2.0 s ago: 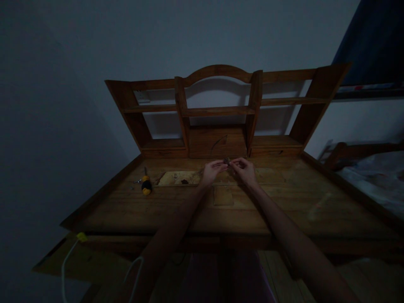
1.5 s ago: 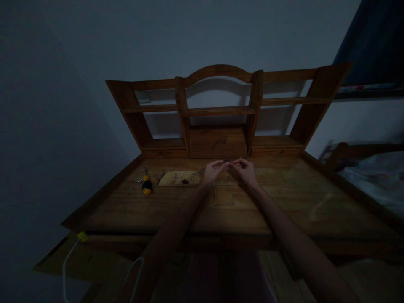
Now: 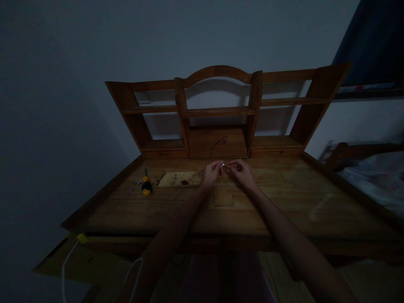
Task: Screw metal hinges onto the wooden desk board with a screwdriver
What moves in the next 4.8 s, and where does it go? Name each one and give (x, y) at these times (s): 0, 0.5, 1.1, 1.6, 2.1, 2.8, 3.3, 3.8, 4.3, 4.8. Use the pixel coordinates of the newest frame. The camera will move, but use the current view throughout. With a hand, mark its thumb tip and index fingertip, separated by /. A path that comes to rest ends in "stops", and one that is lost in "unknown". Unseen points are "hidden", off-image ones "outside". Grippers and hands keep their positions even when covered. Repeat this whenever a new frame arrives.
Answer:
left hand: (224, 161)/(226, 163) (228, 164)/(228, 162) (227, 166)/(228, 161) (229, 169)/(229, 160) (227, 169)/(230, 161) (227, 170)/(231, 161) (224, 166)/(224, 157) (228, 168)/(226, 164) (226, 166)/(225, 161) (224, 167)/(225, 161)

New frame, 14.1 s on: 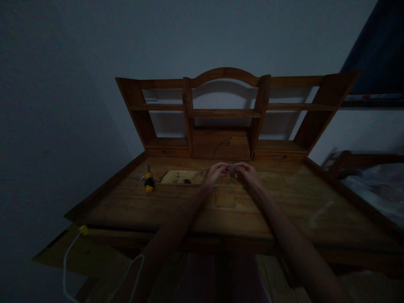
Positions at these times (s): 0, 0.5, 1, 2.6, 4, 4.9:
small metal hinge: (231, 169) (227, 182) stops
left hand: (227, 165)/(228, 166) (231, 176)/(228, 174) (230, 183)/(231, 177) (229, 179)/(226, 177) (224, 167)/(227, 173) (224, 168)/(227, 172)
right hand: (234, 166)/(233, 167) (229, 180)/(229, 179) (229, 182)/(228, 181) stops

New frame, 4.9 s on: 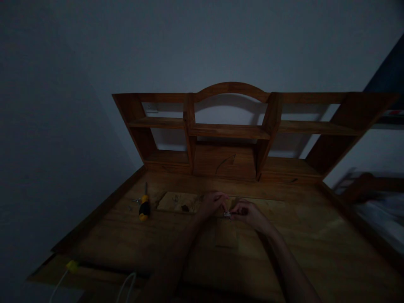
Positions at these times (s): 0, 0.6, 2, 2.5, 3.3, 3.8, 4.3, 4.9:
small metal screw: hidden hidden (138, 202) (162, 177) (226, 211) hidden hidden hidden
left hand: (227, 196)/(230, 199) (226, 195)/(229, 198) (136, 202)/(136, 202) (162, 181)/(160, 182) (226, 209)/(227, 208) (229, 213)/(227, 211) stops

